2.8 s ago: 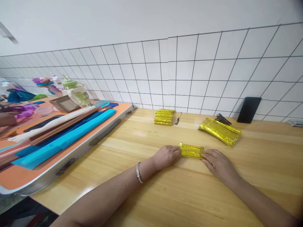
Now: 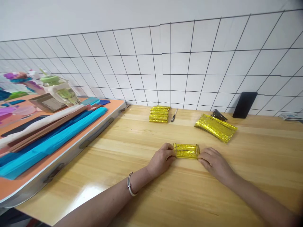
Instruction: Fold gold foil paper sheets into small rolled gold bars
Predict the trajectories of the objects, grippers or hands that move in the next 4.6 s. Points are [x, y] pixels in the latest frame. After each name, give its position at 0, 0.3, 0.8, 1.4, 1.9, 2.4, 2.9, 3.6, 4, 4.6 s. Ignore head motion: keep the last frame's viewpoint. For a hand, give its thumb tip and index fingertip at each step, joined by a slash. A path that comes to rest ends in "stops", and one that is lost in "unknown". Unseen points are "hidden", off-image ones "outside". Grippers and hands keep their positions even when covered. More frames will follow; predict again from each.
left hand: [175, 157]/[177, 158] [174, 157]/[176, 157] [174, 154]/[174, 155] [174, 152]/[172, 155] [174, 153]/[172, 155] [175, 153]/[172, 153] [176, 157]/[183, 158] [189, 169]/[191, 159] [193, 173]/[192, 160] [204, 178]/[199, 160]
right hand: [201, 159]/[199, 160] [201, 159]/[200, 160] [200, 158]/[200, 160] [200, 157]/[202, 159] [200, 157]/[201, 158] [200, 157]/[203, 158] [200, 156]/[200, 155] stops

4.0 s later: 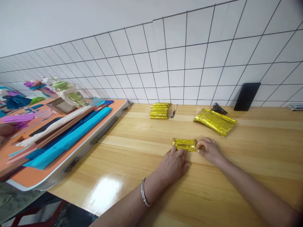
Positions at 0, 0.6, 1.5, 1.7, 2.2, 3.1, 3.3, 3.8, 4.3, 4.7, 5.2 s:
left hand: [189, 165]/[189, 153] [199, 168]/[195, 153] [191, 170]/[189, 153] [192, 170]/[189, 154] [182, 169]/[182, 154] [183, 165]/[182, 149] [183, 165]/[182, 149] [176, 166]/[177, 149] [181, 169]/[183, 153] [186, 172]/[185, 153] [184, 164]/[186, 152]
right hand: [199, 150]/[198, 149] [200, 149]/[199, 147] [199, 162]/[189, 151] [196, 161]/[188, 151] [199, 161]/[190, 152] [196, 160]/[185, 150] [195, 160]/[186, 151] [208, 162]/[197, 153] [208, 162]/[199, 153] [209, 162]/[198, 152] [208, 161]/[196, 153]

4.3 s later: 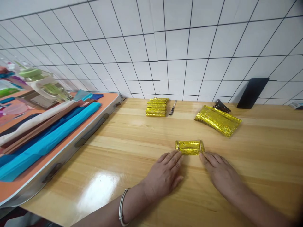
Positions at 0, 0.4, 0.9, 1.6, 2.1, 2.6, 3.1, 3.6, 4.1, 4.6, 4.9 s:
gold foil sheet: [190, 148] [190, 148] [190, 148] [186, 144] stops
left hand: [182, 177]/[184, 157] [188, 180]/[187, 158] [186, 170]/[187, 156] [181, 161]/[183, 151] [188, 164]/[188, 150] [174, 155]/[180, 152] [177, 151]/[177, 152] [175, 151]/[178, 150] [173, 150]/[176, 150] [172, 151]/[176, 150] [172, 151]/[177, 148]
right hand: [211, 166]/[201, 156] [212, 167]/[201, 155] [212, 165]/[198, 156] [210, 158]/[198, 150] [205, 158]/[194, 149] [210, 156]/[199, 150] [201, 151]/[202, 152] [203, 151]/[199, 150] [203, 151]/[199, 151] [203, 151]/[197, 149] [203, 151]/[197, 148]

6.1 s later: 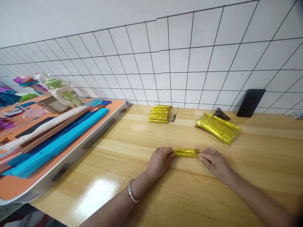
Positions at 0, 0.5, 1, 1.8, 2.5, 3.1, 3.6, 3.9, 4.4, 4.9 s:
gold foil sheet: [185, 152] [185, 153] [186, 154] [185, 152] [186, 152] [185, 152] [185, 153] [186, 153] [190, 146] [188, 140]
left hand: [173, 155]/[175, 154] [169, 156]/[173, 152] [174, 161]/[176, 158] [174, 151]/[173, 155] [174, 149]/[172, 153] [175, 150]/[171, 149] [174, 151]/[174, 152] [172, 150]/[173, 152] [173, 144]/[170, 137] [174, 137]/[173, 131]
right hand: [202, 158]/[198, 157] [202, 156]/[198, 156] [202, 160]/[197, 158] [200, 152]/[199, 155] [198, 149]/[199, 153] [199, 151]/[201, 150] [199, 152]/[200, 152] [198, 151]/[200, 152] [210, 150]/[204, 144] [207, 145]/[199, 143]

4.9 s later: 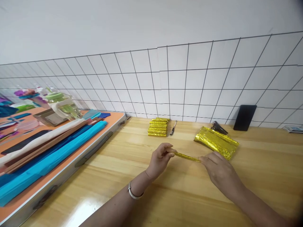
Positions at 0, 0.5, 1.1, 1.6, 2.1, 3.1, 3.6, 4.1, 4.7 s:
gold foil sheet: [187, 157] [191, 158] [191, 151] [192, 153] [190, 160] [187, 163] [188, 164] [186, 160] [187, 161]
left hand: [173, 153]/[171, 147] [189, 158]/[186, 158] [188, 155]/[186, 160] [189, 156]/[186, 161] [189, 160]/[188, 162] [180, 158]/[179, 159] [177, 158]/[178, 161] [174, 156]/[175, 158] [183, 171]/[182, 171]
right hand: [206, 163]/[199, 160] [202, 158]/[197, 158] [194, 146]/[192, 150] [196, 146]/[192, 150] [194, 160]/[192, 163] [196, 164]/[198, 169] [198, 163]/[200, 167] [196, 160]/[198, 161] [198, 160]/[195, 157]

